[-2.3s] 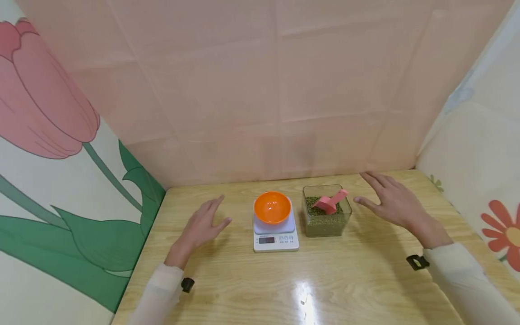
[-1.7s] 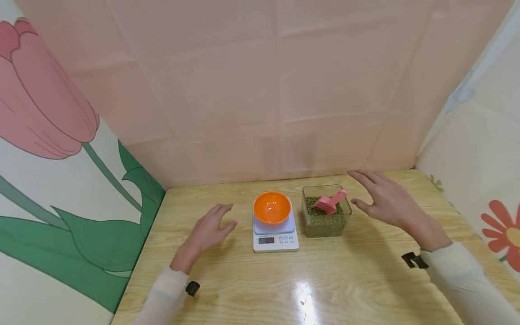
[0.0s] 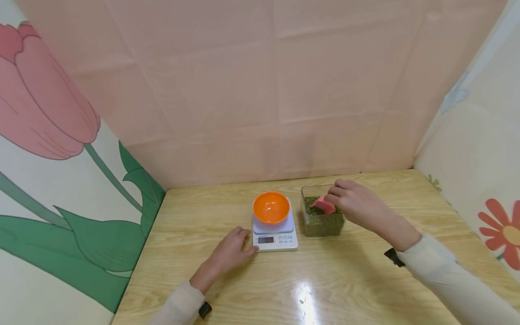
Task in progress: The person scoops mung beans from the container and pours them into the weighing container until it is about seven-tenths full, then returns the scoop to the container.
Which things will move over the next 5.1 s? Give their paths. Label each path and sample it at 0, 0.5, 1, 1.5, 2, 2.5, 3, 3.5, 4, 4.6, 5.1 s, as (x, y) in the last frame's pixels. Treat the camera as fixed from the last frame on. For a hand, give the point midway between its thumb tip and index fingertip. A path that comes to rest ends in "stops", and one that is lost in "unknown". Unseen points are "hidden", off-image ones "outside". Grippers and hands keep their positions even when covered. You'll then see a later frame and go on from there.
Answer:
pink plastic scoop: (327, 205) (326, 205) (326, 205) (329, 203) (333, 201) (336, 198) (336, 196) (334, 198) (333, 200) stops
right hand: (344, 200) (341, 200) (343, 200) (350, 198) (351, 199) (356, 195) (358, 192) (354, 196) (352, 198) (351, 198) (346, 202)

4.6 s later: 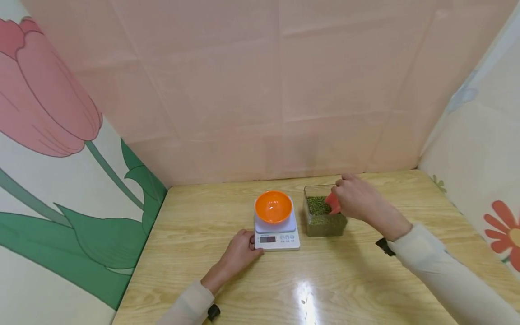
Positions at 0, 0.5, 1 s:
right hand: (355, 198) (349, 202) (344, 205)

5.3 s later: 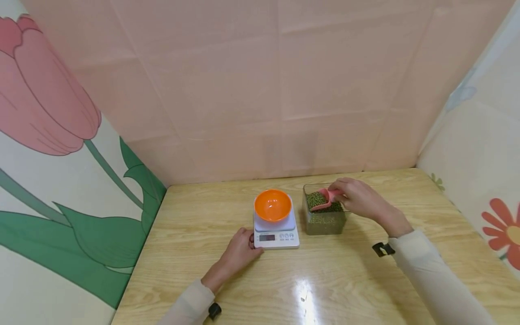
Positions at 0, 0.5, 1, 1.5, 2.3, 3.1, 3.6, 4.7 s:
pink plastic scoop: (325, 199) (324, 197) (325, 197) (326, 196) (327, 194) (329, 191) (329, 189) (324, 185)
right hand: (342, 194) (343, 194) (344, 195) (346, 195) (350, 192) (353, 190) (353, 189) (347, 184)

